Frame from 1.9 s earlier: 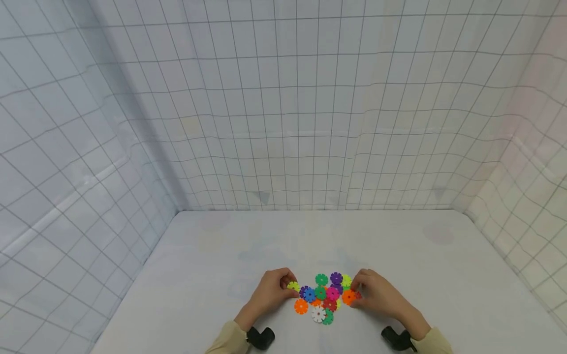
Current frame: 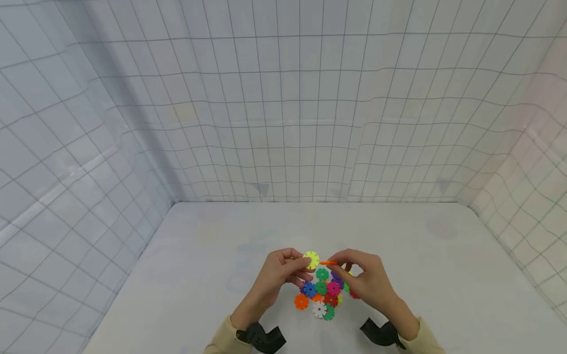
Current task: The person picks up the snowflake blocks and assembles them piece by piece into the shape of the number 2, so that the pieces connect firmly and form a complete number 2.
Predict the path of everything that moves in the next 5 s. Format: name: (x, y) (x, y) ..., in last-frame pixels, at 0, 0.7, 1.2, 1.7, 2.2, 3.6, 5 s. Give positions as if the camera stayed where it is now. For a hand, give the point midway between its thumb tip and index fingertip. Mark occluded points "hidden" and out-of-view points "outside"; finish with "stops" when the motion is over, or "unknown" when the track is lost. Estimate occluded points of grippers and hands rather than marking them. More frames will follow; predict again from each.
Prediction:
yellow snowflake block: (311, 260) (314, 265) (314, 266) (315, 267) (315, 265) (294, 256) (297, 250)
orange snowflake block: (327, 263) (327, 266) (326, 269) (326, 269) (327, 263) (305, 249) (307, 245)
red snowflake block: (354, 294) hidden hidden hidden hidden (355, 289) (344, 264)
left hand: (299, 261) (301, 267) (301, 269) (301, 270) (302, 267) (286, 248) (286, 244)
right hand: (321, 267) (323, 271) (321, 272) (320, 272) (319, 268) (347, 289) (336, 261)

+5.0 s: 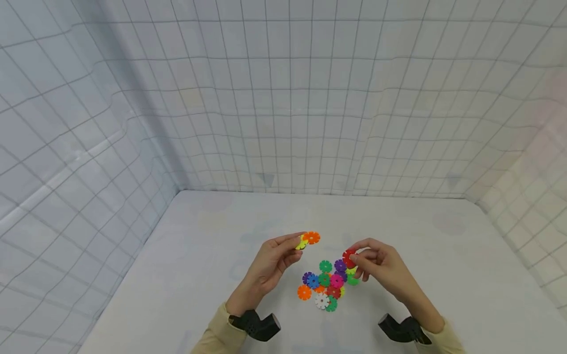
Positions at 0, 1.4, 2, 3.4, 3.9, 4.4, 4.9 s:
yellow snowflake block: (302, 243) (310, 251) (311, 255) (311, 255) (306, 253) (298, 246) (292, 241)
orange snowflake block: (312, 238) (322, 251) (322, 255) (322, 255) (317, 250) (308, 241) (301, 234)
red snowflake block: (350, 259) (338, 253) (336, 256) (333, 256) (329, 251) (320, 240) (314, 229)
left hand: (291, 236) (302, 245) (303, 252) (301, 253) (297, 250) (289, 242) (281, 237)
right hand: (341, 255) (330, 250) (328, 254) (326, 254) (323, 249) (327, 279) (329, 281)

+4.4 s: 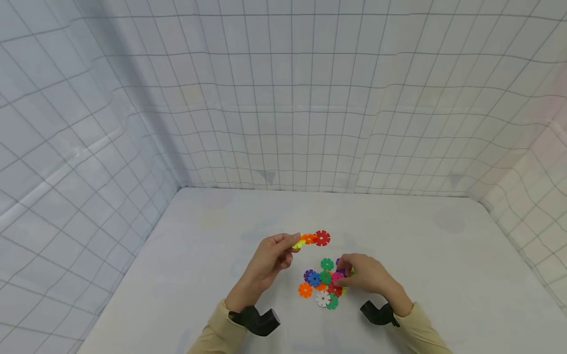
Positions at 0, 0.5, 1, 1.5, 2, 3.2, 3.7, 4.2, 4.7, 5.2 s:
yellow snowflake block: (299, 244) (293, 239) (293, 238) (297, 243) (305, 251) (293, 247) (294, 249) (296, 250) (296, 252) (296, 255)
red snowflake block: (322, 238) (315, 227) (314, 227) (320, 233) (329, 245) (320, 241) (322, 242) (323, 243) (325, 246) (325, 248)
pink snowflake block: (337, 278) (337, 278) (336, 278) (332, 256) (345, 244) (341, 246) (339, 246) (340, 247) (339, 249) (339, 252)
left hand: (290, 240) (282, 235) (281, 234) (288, 239) (297, 245) (301, 246) (302, 247) (303, 248) (305, 250) (306, 255)
right hand: (328, 277) (330, 279) (330, 277) (328, 260) (337, 249) (335, 250) (333, 254) (333, 256) (331, 256) (328, 260)

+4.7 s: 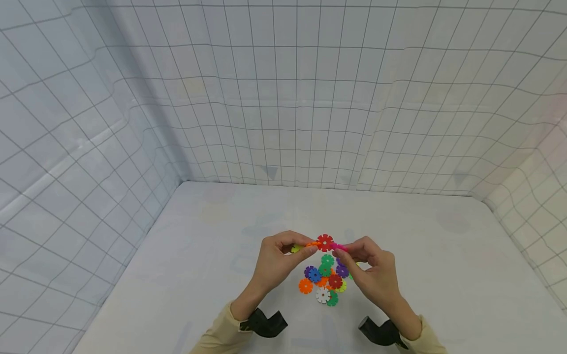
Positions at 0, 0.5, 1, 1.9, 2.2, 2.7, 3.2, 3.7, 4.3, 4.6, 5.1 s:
yellow snowflake block: (297, 249) (296, 252) (298, 250) (297, 247) (293, 244) (286, 239) (284, 238) (287, 240) (290, 242) (290, 243) (295, 250)
orange snowflake block: (312, 244) (312, 247) (315, 246) (312, 243) (310, 242) (302, 234) (299, 233) (299, 232) (298, 232) (301, 233) (303, 239)
red snowflake block: (325, 243) (325, 246) (327, 245) (326, 242) (322, 242) (313, 232) (310, 229) (308, 229) (307, 228) (312, 230) (314, 236)
pink snowflake block: (339, 247) (339, 251) (339, 251) (338, 249) (334, 249) (325, 236) (321, 232) (320, 231) (319, 229) (324, 234) (326, 238)
red snowflake block: (335, 281) (335, 281) (335, 281) (335, 281) (335, 281) (335, 281) (335, 281) (335, 278) (339, 261) (342, 254) (344, 252)
left hand: (305, 247) (306, 252) (306, 250) (305, 247) (302, 245) (292, 237) (290, 234) (289, 234) (287, 234) (291, 237) (292, 241)
right hand: (331, 253) (328, 258) (329, 258) (327, 256) (324, 256) (336, 250) (328, 278) (329, 278) (331, 262) (334, 254) (340, 253)

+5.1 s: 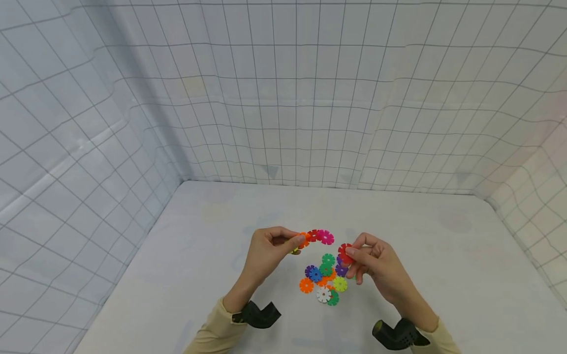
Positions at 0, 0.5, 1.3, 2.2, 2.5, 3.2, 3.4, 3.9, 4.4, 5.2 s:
yellow snowflake block: (296, 250) (295, 247) (292, 245) (290, 254) (290, 255) (292, 257) (298, 239) (317, 218) (322, 214) (322, 209)
orange snowflake block: (304, 239) (306, 239) (308, 239) (300, 249) (298, 251) (300, 252) (311, 239) (329, 220) (335, 215) (333, 213)
red snowflake block: (315, 236) (316, 236) (319, 239) (313, 245) (315, 246) (314, 249) (322, 238) (342, 222) (347, 218) (346, 218)
pink snowflake block: (327, 238) (328, 240) (332, 245) (320, 254) (320, 254) (322, 260) (333, 247) (351, 233) stops
red snowflake block: (346, 253) (345, 251) (345, 250) (333, 261) (333, 260) (332, 267) (341, 257) (360, 245) (366, 242) (360, 241)
left hand: (293, 241) (295, 241) (300, 243) (308, 254) (307, 253) (308, 256) (297, 232) (298, 271) (298, 282) (299, 275)
right hand: (342, 253) (342, 252) (341, 252) (329, 262) (328, 263) (324, 267) (331, 258) (348, 245) (354, 241) (350, 240)

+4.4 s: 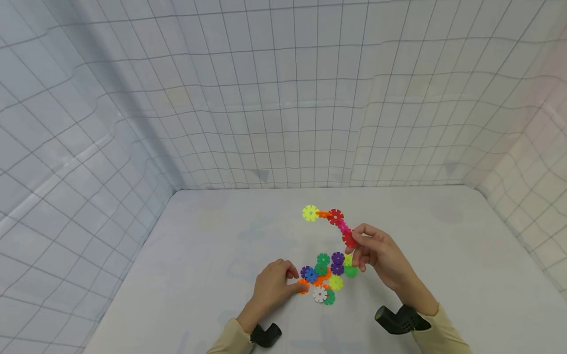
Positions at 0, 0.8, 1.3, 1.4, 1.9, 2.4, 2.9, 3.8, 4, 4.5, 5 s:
red snowflake block: (335, 216) (334, 216) (327, 221) (325, 222) (324, 223) (324, 224) (324, 226) (324, 226) (328, 224) stops
pink snowflake block: (344, 227) (341, 227) (333, 233) (332, 233) (328, 234) (327, 235) (327, 237) (326, 239) (330, 236) stops
red snowflake block: (350, 238) (345, 238) (338, 244) (336, 245) (333, 246) (330, 246) (330, 250) (329, 251) (332, 249) (335, 245) (332, 249)
orange snowflake block: (303, 286) (300, 276) (324, 257) (324, 257) (322, 256) (322, 255) (322, 259) (321, 261) (325, 257) stops
left hand: (292, 283) (293, 276) (313, 257) (313, 259) (312, 262) (313, 264) (314, 267) (314, 266) (315, 265) stops
right hand: (343, 239) (339, 238) (332, 242) (330, 244) (327, 247) (324, 251) (324, 256) (323, 258) (325, 257) (329, 253) (325, 255)

